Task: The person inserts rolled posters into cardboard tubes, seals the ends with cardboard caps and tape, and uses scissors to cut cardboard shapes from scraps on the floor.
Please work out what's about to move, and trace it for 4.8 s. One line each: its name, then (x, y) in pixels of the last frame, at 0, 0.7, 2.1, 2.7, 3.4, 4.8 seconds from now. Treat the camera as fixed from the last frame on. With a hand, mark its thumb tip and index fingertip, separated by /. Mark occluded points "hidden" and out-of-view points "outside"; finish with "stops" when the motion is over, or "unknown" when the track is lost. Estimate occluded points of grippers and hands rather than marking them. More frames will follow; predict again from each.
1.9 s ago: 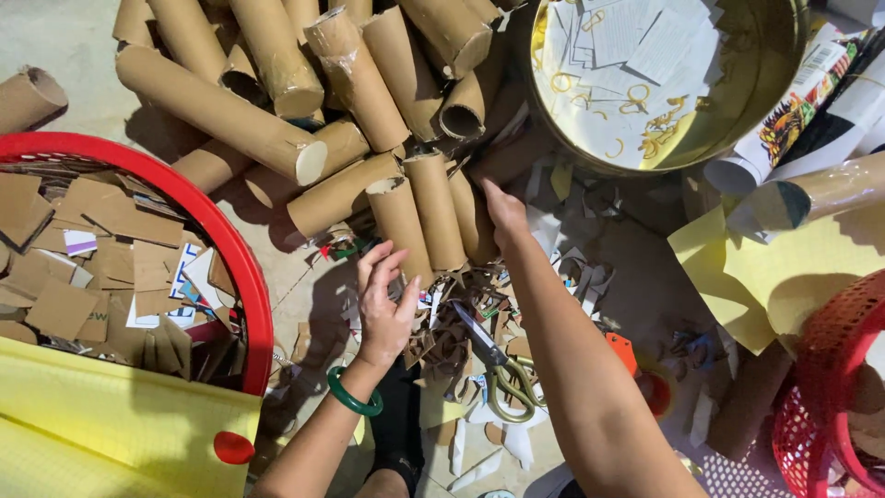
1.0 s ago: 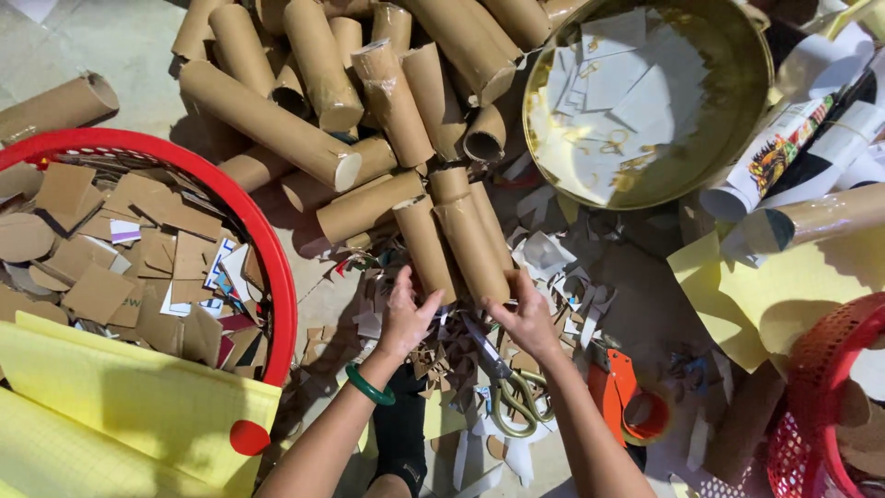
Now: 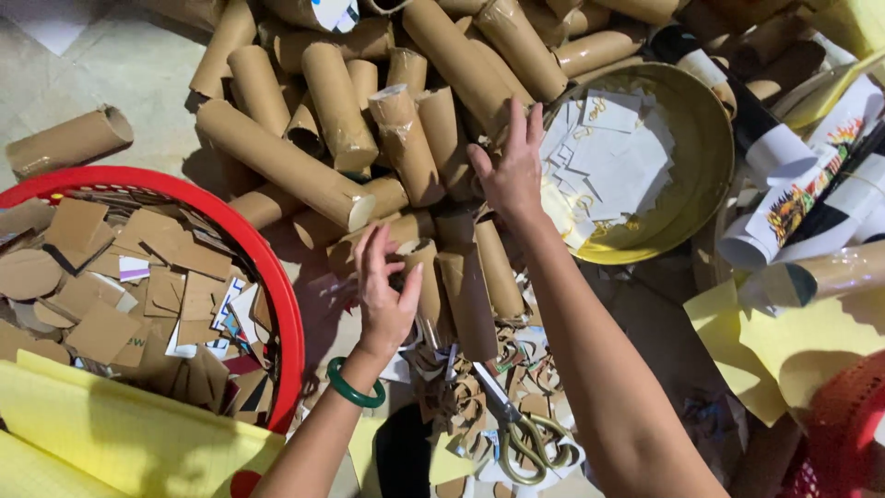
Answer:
long open cardboard tube: (463, 69) (432, 196) hidden hidden hidden outside
left hand: (415, 266)/(381, 224) (445, 270)/(419, 239) outside outside outside/(749, 497) (603, 381)/(592, 383)
right hand: (472, 148)/(519, 97) (452, 294)/(474, 254) outside outside outside/(629, 468) outside/(756, 485)

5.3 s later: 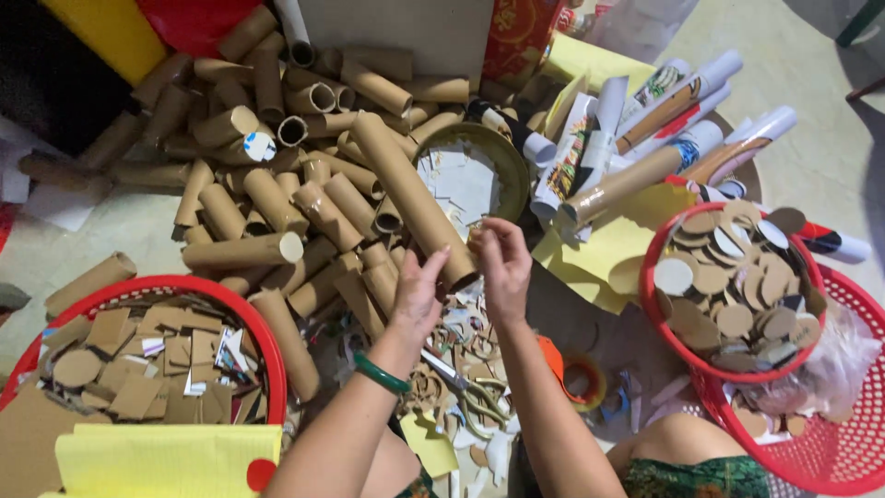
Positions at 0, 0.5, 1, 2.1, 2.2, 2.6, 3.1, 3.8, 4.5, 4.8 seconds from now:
long open cardboard tube: (412, 198) (429, 172) (424, 185) (372, 245) (375, 244) (392, 243) (409, 249) (417, 252) (466, 254) (467, 253)
black and white rolled poster: (509, 130) (509, 130) (514, 103) (415, 234) (414, 229) (423, 242) (461, 242) (469, 220) (498, 236) (498, 236)
rolled poster with colorful pig print: (564, 155) (564, 155) (564, 155) (564, 155) (564, 155) (564, 155) (564, 155) (564, 155) (564, 155) (559, 173)
left hand: (446, 250)/(418, 247) (451, 231)/(443, 214) (438, 233)/(438, 218) (396, 314)/(416, 297) (413, 315)/(413, 290) (429, 321)/(401, 290) (437, 321)/(419, 295) (439, 305)/(425, 291) (471, 297)/(464, 283) (472, 297)/(466, 285)
right hand: (483, 237)/(481, 226) (516, 158)/(527, 156) (504, 151)/(519, 132) (457, 372)/(463, 347) (451, 376)/(456, 351) (455, 339)/(458, 329) (458, 336)/(446, 332) (459, 278)/(454, 272) (542, 221)/(544, 212) (536, 229)/(533, 220)

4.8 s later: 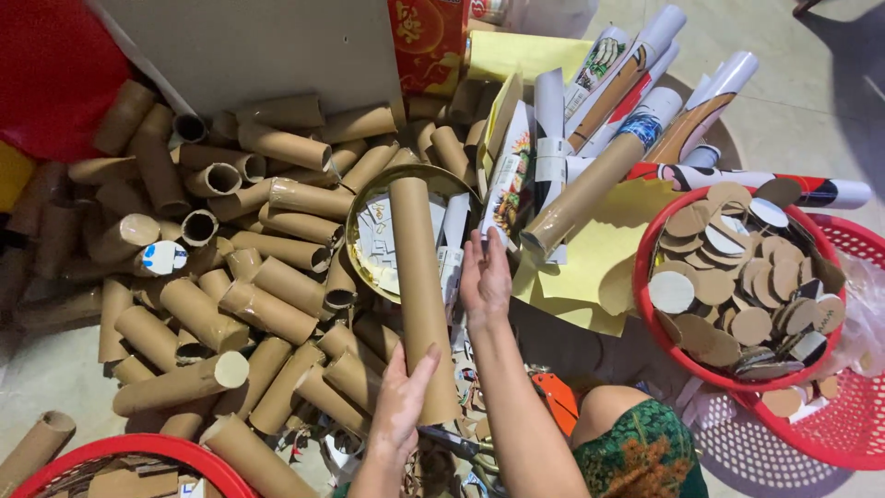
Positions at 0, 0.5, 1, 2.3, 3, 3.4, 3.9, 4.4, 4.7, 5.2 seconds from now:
long open cardboard tube: (422, 297) (390, 301) (281, 342) (294, 402) (335, 420) (334, 408) (199, 453) (142, 479) (384, 427) (337, 394)
rolled poster with colorful pig print: (509, 177) (477, 223) (342, 300) (384, 346) (410, 339) (412, 360) (469, 342) (468, 335) (443, 361) (474, 352)
left hand: (434, 349)/(430, 330) (407, 351)/(402, 331) (327, 376)/(352, 353) (362, 446)/(349, 386) (370, 465)/(383, 405) (393, 476)/(378, 397) (300, 447)/(248, 416) (266, 448)/(198, 453) (385, 414)/(389, 407) (371, 396)/(353, 382)
right hand: (497, 241)/(493, 229) (487, 300)/(479, 289) (461, 394)/(449, 391) (406, 355)/(386, 338) (428, 329)/(398, 328) (434, 405)/(402, 346) (464, 395)/(463, 307) (459, 369)/(467, 313) (443, 382)/(438, 330) (477, 357)/(464, 336)

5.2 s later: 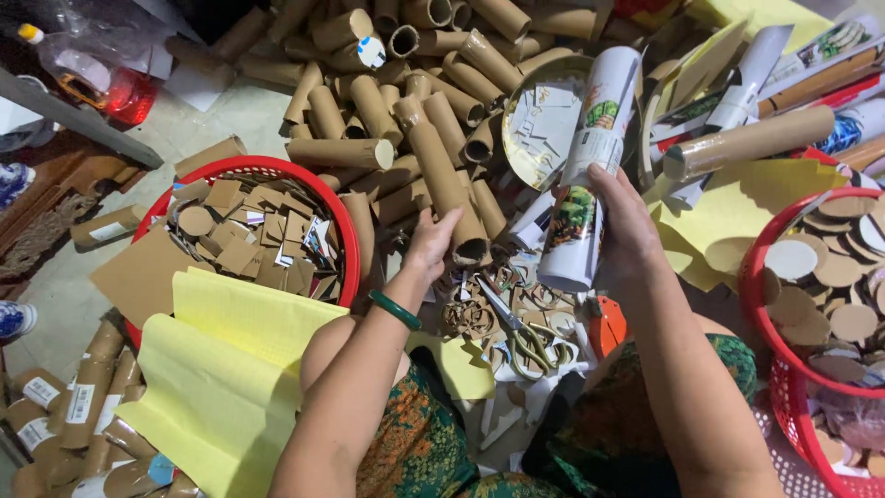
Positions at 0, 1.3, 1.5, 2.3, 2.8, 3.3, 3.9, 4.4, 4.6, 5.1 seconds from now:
long open cardboard tube: (442, 180) (485, 151) stops
long capped cardboard tube: (340, 154) (340, 154) (340, 154) (346, 144) (447, 153) (458, 140) stops
rolled poster with colorful pig print: (592, 166) (546, 170) (550, 178) (565, 180) (529, 185) (508, 196) (494, 190) (513, 188) stops
left hand: (461, 207)/(442, 203) (372, 160)/(382, 164) (368, 165)/(385, 168) (390, 152)/(397, 152) (453, 209)/(463, 214) (471, 192)/(471, 191) (496, 191)/(487, 183) (522, 193)/(521, 180) stops
right hand: (594, 170)/(584, 159) (552, 173)/(544, 158) (556, 179)/(547, 165) (569, 182)/(565, 164) (526, 188)/(529, 168) (502, 198)/(513, 171) (489, 215)/(517, 165) (506, 218)/(531, 166) (515, 218)/(537, 163) (513, 220)/(536, 161)

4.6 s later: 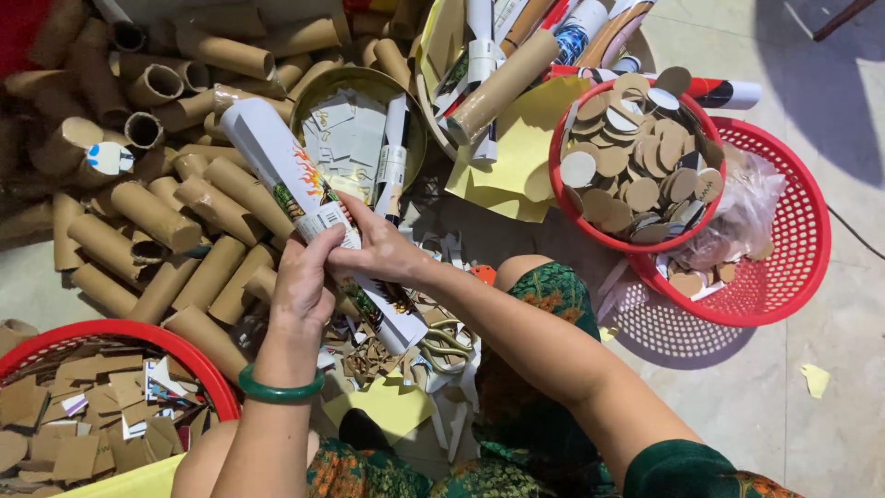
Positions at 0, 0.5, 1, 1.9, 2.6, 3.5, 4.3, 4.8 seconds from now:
rolled poster with colorful pig print: (322, 224) (322, 230) (320, 230) (316, 220) (363, 201) (189, 311) (186, 347) (211, 342)
left hand: (336, 231)/(334, 214) (333, 231)/(332, 217) (336, 234)/(331, 219) (331, 221)/(319, 210) (347, 205)/(327, 201) (100, 303)/(159, 280) (123, 325)/(154, 306) (84, 330)/(134, 295)
right hand: (330, 258)/(329, 193) (330, 261)/(327, 192) (329, 261)/(326, 194) (324, 256)/(322, 194) (359, 219)/(357, 199) (282, 373)/(232, 302) (280, 387)/(259, 373) (332, 380)/(309, 368)

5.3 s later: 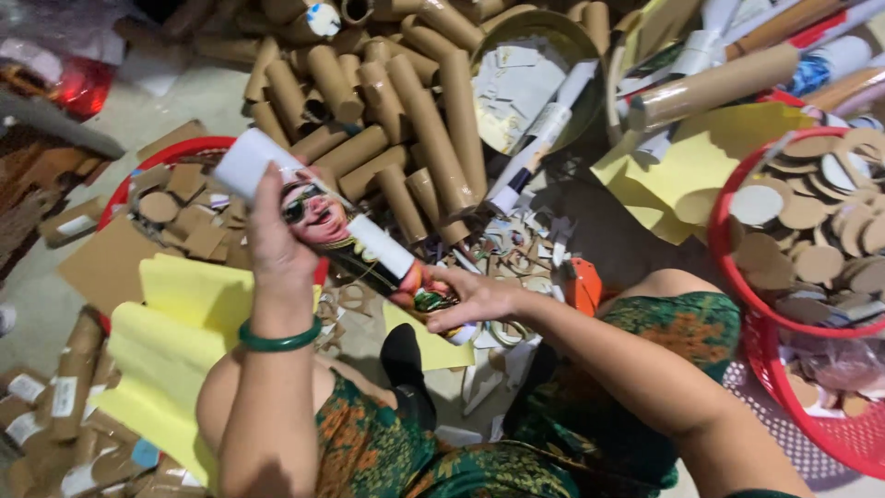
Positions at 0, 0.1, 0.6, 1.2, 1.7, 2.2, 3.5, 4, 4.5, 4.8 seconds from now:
black and white rolled poster: (542, 136) (542, 136) (542, 136) (542, 136) (542, 136) (542, 136) (399, 118) (411, 145) stops
rolled poster with colorful pig print: (353, 232) (354, 239) (364, 241) (445, 284) (392, 228) (406, 164) (374, 154) (388, 164) stops
left hand: (261, 169)/(285, 163) (271, 167)/(281, 159) (286, 171)/(290, 159) (450, 243)/(427, 199) (358, 194)/(344, 177) (438, 227)/(409, 200) (398, 222)/(382, 206) (408, 242)/(399, 226) (422, 232)/(418, 216) (397, 203)/(399, 190)
right hand: (428, 333)/(402, 276) (434, 331)/(411, 273) (437, 335)/(418, 283) (440, 335)/(429, 274) (439, 314)/(431, 275) (443, 216)/(437, 202) (461, 175)/(461, 152) (485, 232)/(482, 210) (557, 218)/(555, 201) (536, 234)/(534, 218)

